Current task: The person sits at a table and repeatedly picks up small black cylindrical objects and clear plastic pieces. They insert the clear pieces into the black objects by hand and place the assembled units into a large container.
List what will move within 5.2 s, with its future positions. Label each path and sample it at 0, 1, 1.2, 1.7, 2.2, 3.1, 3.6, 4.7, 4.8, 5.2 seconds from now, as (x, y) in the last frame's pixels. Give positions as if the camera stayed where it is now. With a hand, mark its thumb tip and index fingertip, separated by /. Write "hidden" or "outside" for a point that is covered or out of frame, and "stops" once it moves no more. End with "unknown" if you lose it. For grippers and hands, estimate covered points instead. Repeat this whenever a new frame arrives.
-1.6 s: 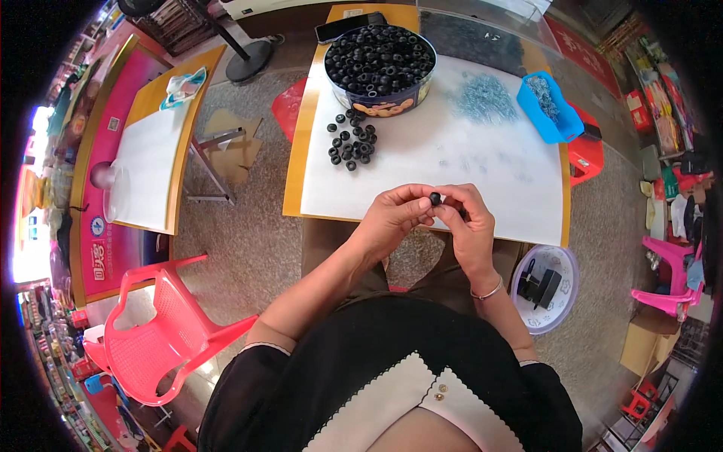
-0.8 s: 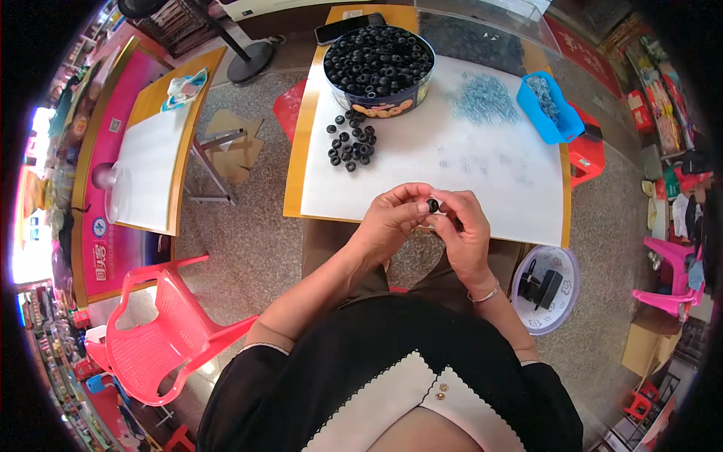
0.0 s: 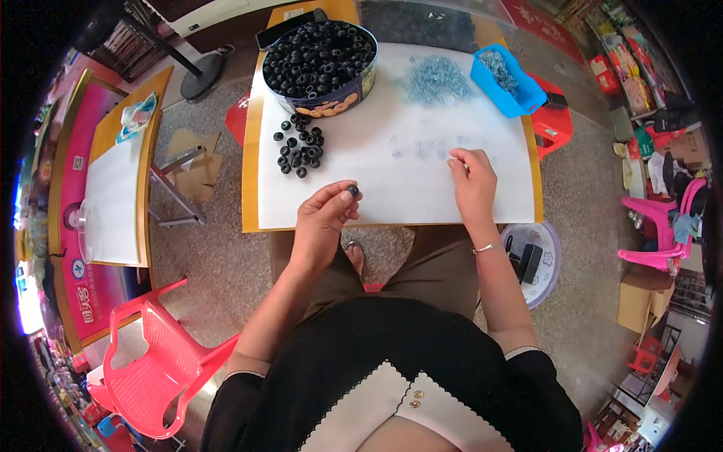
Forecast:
black cylindrical bead: (352, 191) (401, 180) (402, 182) (387, 177) (373, 168) (377, 174) (395, 180) (392, 187) (394, 191) (397, 196)
small black plastic insert: hidden hidden hidden hidden hidden (425, 178) (415, 178) (397, 187) hidden hidden
tiny clear plastic piece: (451, 157) (409, 181) (407, 184) hidden hidden hidden hidden hidden hidden hidden
left hand: (346, 194)/(352, 183) (392, 179)/(402, 173) (395, 183)/(403, 175) (379, 178)/(393, 173) (364, 171)/(377, 162) (370, 175)/(383, 168) (386, 180)/(398, 175) (387, 188)/(388, 166) (388, 192)/(380, 158) (389, 199)/(376, 151)
right hand: (453, 162)/(455, 154) (416, 181)/(418, 178) (414, 186)/(415, 183) (418, 179)/(421, 174) (434, 181)/(424, 175) (426, 183)/(423, 172) (419, 185)/(415, 174) (403, 196)/(395, 178) (403, 201)/(392, 182) (402, 206)/(384, 193)

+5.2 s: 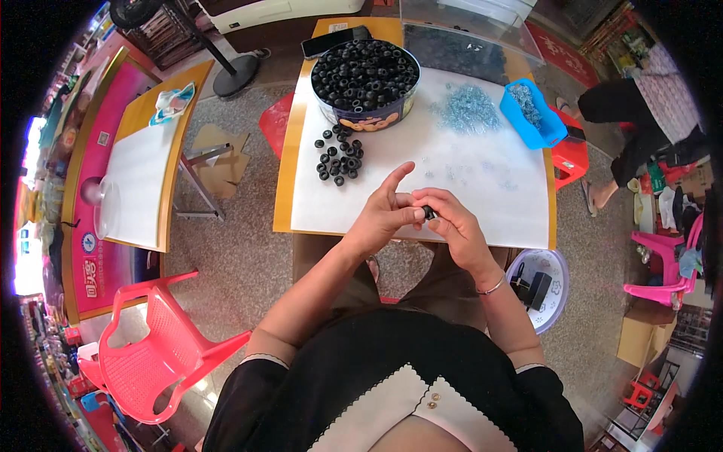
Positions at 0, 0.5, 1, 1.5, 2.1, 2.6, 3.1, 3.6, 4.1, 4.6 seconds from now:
black cylindrical bead: (428, 212) (432, 215) (432, 211) (436, 210) (444, 164) hidden hidden hidden hidden hidden
black cylindrical bead: hidden hidden hidden hidden hidden hidden hidden hidden (364, 170) (394, 202)
left hand: (421, 214)/(411, 169) (424, 215)/(424, 186) (424, 211)/(426, 182) (428, 213)/(431, 181) (420, 192)/(422, 169) (405, 196)/(415, 183) (397, 238)/(405, 233) (355, 168)/(353, 158) (353, 171)/(364, 158) (386, 208)/(389, 180)
right hand: (433, 221)/(418, 208) (434, 224)/(424, 207) (433, 215)/(418, 206) (435, 214)/(425, 205) (448, 176)/(442, 157) (495, 31)/(499, 24) (373, 169)/(375, 164) (401, 185)/(403, 182) (408, 191)/(409, 186) (408, 211)/(404, 193)

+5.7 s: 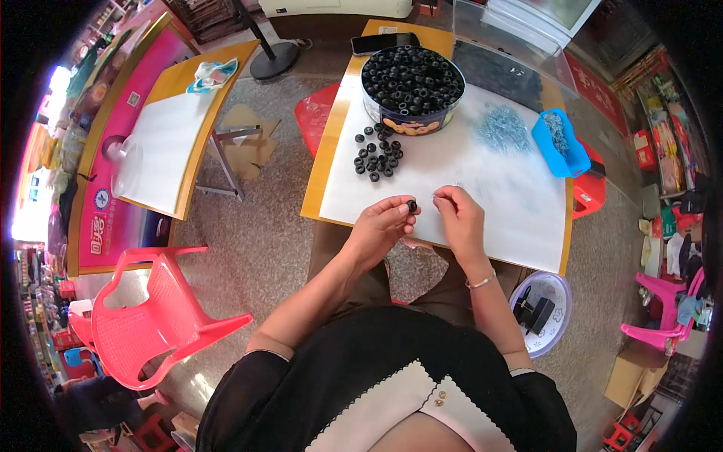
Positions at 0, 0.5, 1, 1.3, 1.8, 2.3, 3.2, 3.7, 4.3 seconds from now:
black cylindrical bead: (411, 206) (425, 211) (436, 175) (440, 162) (451, 177) (451, 178) (454, 178) (451, 175) (448, 171)
left hand: (405, 205)/(413, 201) (420, 210)/(426, 204) (430, 175)/(439, 171) (434, 163)/(443, 159) (445, 176)/(454, 173) stops
right hand: (438, 199)/(439, 196) (438, 215)/(437, 207) (473, 173)/(471, 165) (480, 101)/(477, 98) (452, 84)/(451, 81) (450, 77)/(449, 77) (459, 74)/(458, 74) (458, 85)/(456, 87) (481, 134)/(472, 125)

